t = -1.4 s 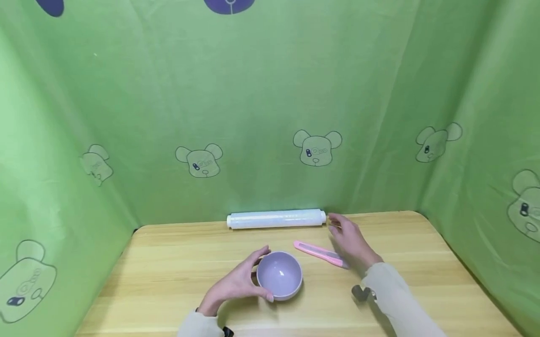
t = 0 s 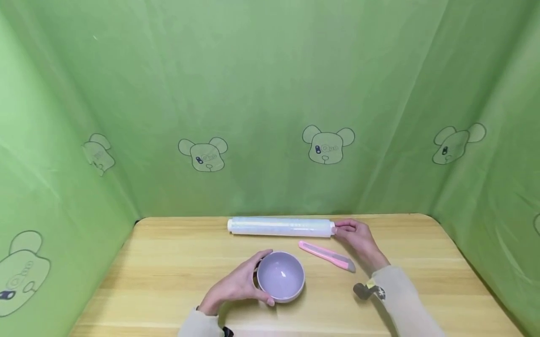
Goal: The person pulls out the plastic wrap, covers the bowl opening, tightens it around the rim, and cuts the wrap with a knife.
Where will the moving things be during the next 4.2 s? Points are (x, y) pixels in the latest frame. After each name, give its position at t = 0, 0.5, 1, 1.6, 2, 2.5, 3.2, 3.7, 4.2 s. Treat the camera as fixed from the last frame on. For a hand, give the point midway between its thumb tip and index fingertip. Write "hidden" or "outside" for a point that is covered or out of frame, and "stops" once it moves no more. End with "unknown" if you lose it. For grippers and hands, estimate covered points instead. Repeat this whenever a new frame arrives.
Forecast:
left hand: (286, 273) (286, 274) (274, 243) (254, 221) stops

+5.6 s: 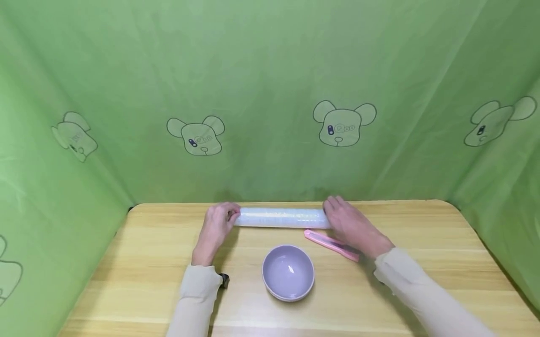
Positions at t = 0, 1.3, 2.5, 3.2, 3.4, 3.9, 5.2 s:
right hand: (340, 217) (345, 214) (326, 218) (326, 213) (325, 215) (325, 215) (356, 213)

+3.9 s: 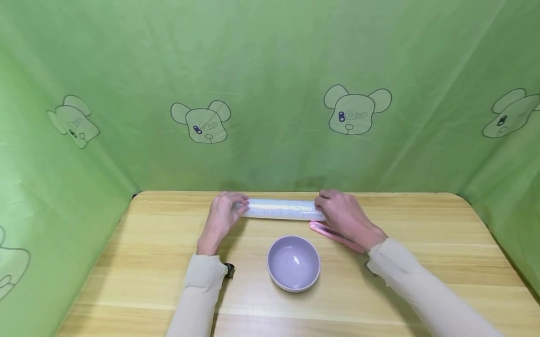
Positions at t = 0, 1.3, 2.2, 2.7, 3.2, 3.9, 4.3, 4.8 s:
left hand: (262, 206) (260, 204) (255, 203) (252, 202) (255, 198) (255, 197) (257, 196) (275, 204)
right hand: (332, 206) (364, 205) (358, 208) (359, 207) (338, 203) (279, 207) (281, 207) (280, 203)

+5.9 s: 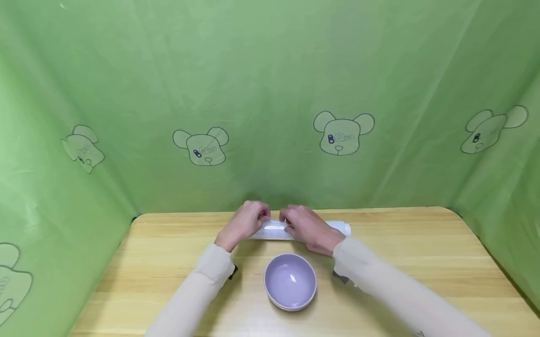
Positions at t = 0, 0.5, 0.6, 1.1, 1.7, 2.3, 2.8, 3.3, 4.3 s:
left hand: (281, 219) (292, 223) (292, 221) (296, 222) (298, 220) (301, 220) (301, 219) (279, 224) (270, 230)
right hand: (297, 223) (304, 220) (304, 220) (313, 222) (321, 229) (325, 226) (332, 222) (338, 220) (346, 218)

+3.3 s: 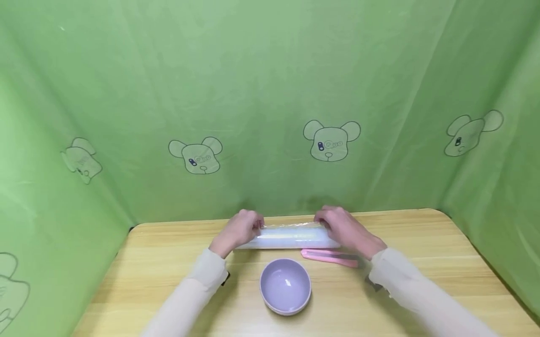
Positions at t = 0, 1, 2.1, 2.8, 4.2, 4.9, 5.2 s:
roll of clear plastic wrap: (287, 238) (286, 238) (286, 242) (286, 244) (284, 247) (279, 250) (278, 252)
pink and gray utility knife: (331, 257) (331, 257) (331, 257) (331, 257) (331, 257) (336, 273) (335, 274)
left hand: (273, 229) (265, 235) (258, 224) (259, 216) (251, 203) (244, 197) (242, 196)
right hand: (330, 223) (338, 221) (338, 222) (340, 217) (340, 195) (335, 190) (334, 189)

